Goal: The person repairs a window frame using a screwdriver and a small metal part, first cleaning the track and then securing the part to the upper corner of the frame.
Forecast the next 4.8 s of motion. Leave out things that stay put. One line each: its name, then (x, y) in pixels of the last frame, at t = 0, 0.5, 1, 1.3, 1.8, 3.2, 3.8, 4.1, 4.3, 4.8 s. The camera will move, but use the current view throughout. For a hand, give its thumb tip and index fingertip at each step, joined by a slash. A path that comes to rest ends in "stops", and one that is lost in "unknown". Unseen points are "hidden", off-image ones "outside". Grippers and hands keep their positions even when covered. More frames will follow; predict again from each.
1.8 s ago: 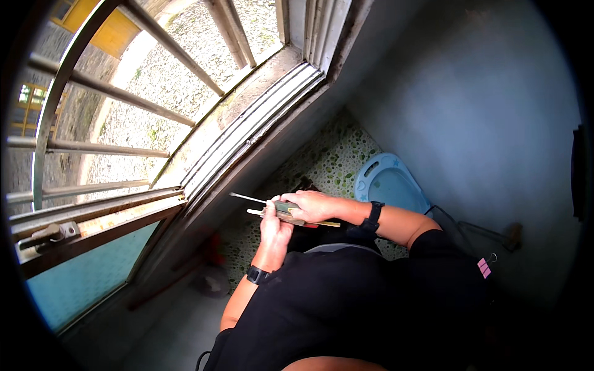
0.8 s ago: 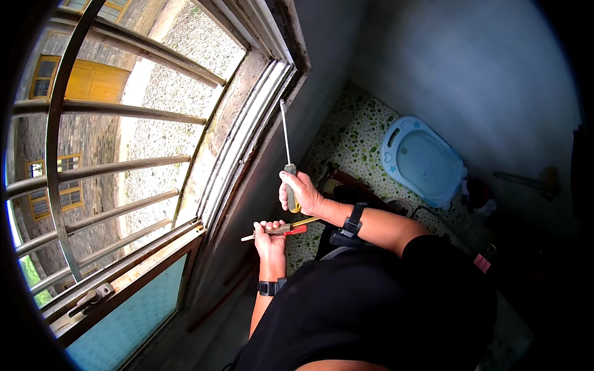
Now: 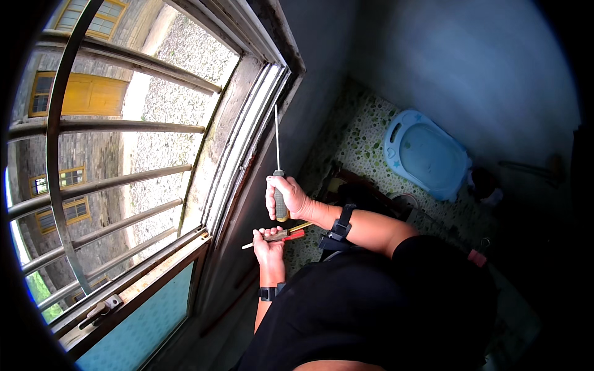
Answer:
screwdriver with gray-green and yellow handle: (278, 170) (284, 152) (302, 143) (307, 138) (312, 133) (352, 30) outside (303, 1) outside (309, 20)
left hand: (252, 230)/(262, 232) (251, 230)/(261, 233) (251, 230)/(262, 233) (254, 231)/(264, 233) (255, 226)/(265, 228) (253, 227)/(263, 230) (253, 244)/(262, 245) (251, 244)/(260, 245) (250, 243)/(259, 243) (248, 240)/(257, 241)
right hand: (270, 174)/(272, 190) (275, 159)/(275, 174) (294, 149)/(295, 166) (298, 146)/(303, 158) (305, 139)/(308, 150) (382, 40)/(369, 23) outside outside outside outside

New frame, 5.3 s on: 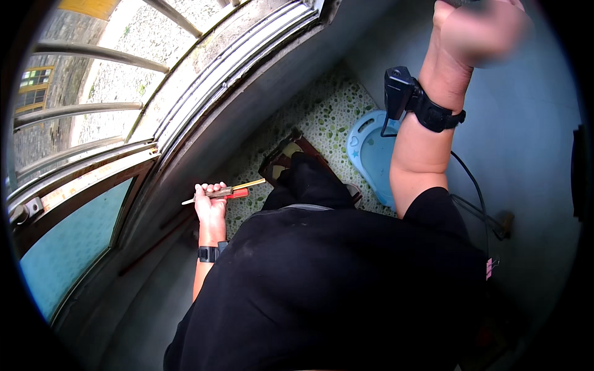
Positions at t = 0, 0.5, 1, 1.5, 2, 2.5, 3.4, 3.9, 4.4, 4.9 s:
bunch of thin tools, red, brown and yellow: (224, 192) (226, 191) (227, 189) (222, 186) (222, 183) (221, 181) (206, 183) (198, 185) (206, 190) (218, 195)

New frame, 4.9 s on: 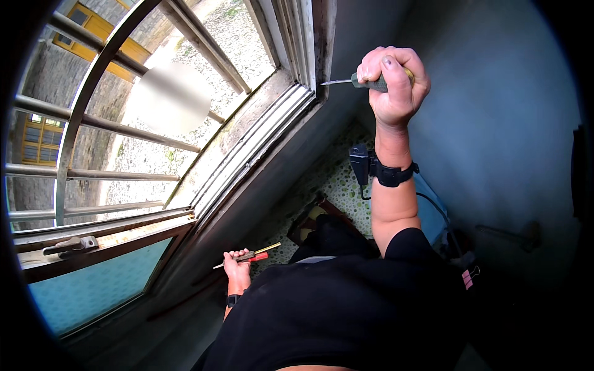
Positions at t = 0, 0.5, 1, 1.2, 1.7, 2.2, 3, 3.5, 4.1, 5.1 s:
screwdriver with gray-green and yellow handle: (363, 81) (349, 84) (354, 82) (348, 86) (344, 83) (341, 84) (343, 86) (347, 89) (350, 85) (344, 90)
right hand: (390, 61)/(379, 65) (361, 66)/(356, 71) (364, 65)/(360, 71) (348, 64)/(347, 71) (350, 64)/(347, 70) (348, 62)/(344, 67) (352, 65)/(347, 70) (359, 68)/(355, 73) (368, 69)/(364, 75) (358, 73)/(353, 77)

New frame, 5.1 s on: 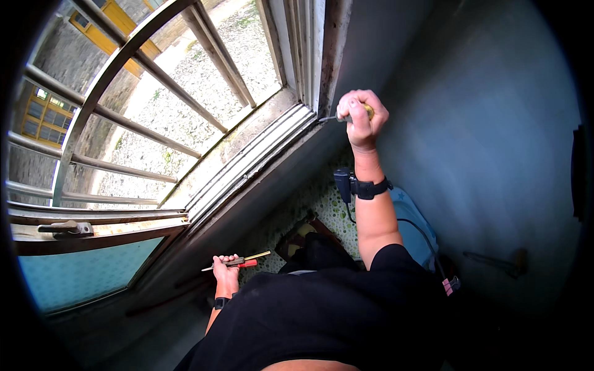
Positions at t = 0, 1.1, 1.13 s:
screwdriver with gray-green and yellow handle: (343, 116) (362, 105) (364, 104)
right hand: (358, 101)/(354, 105) (383, 96)/(378, 99) (386, 96)/(380, 99)

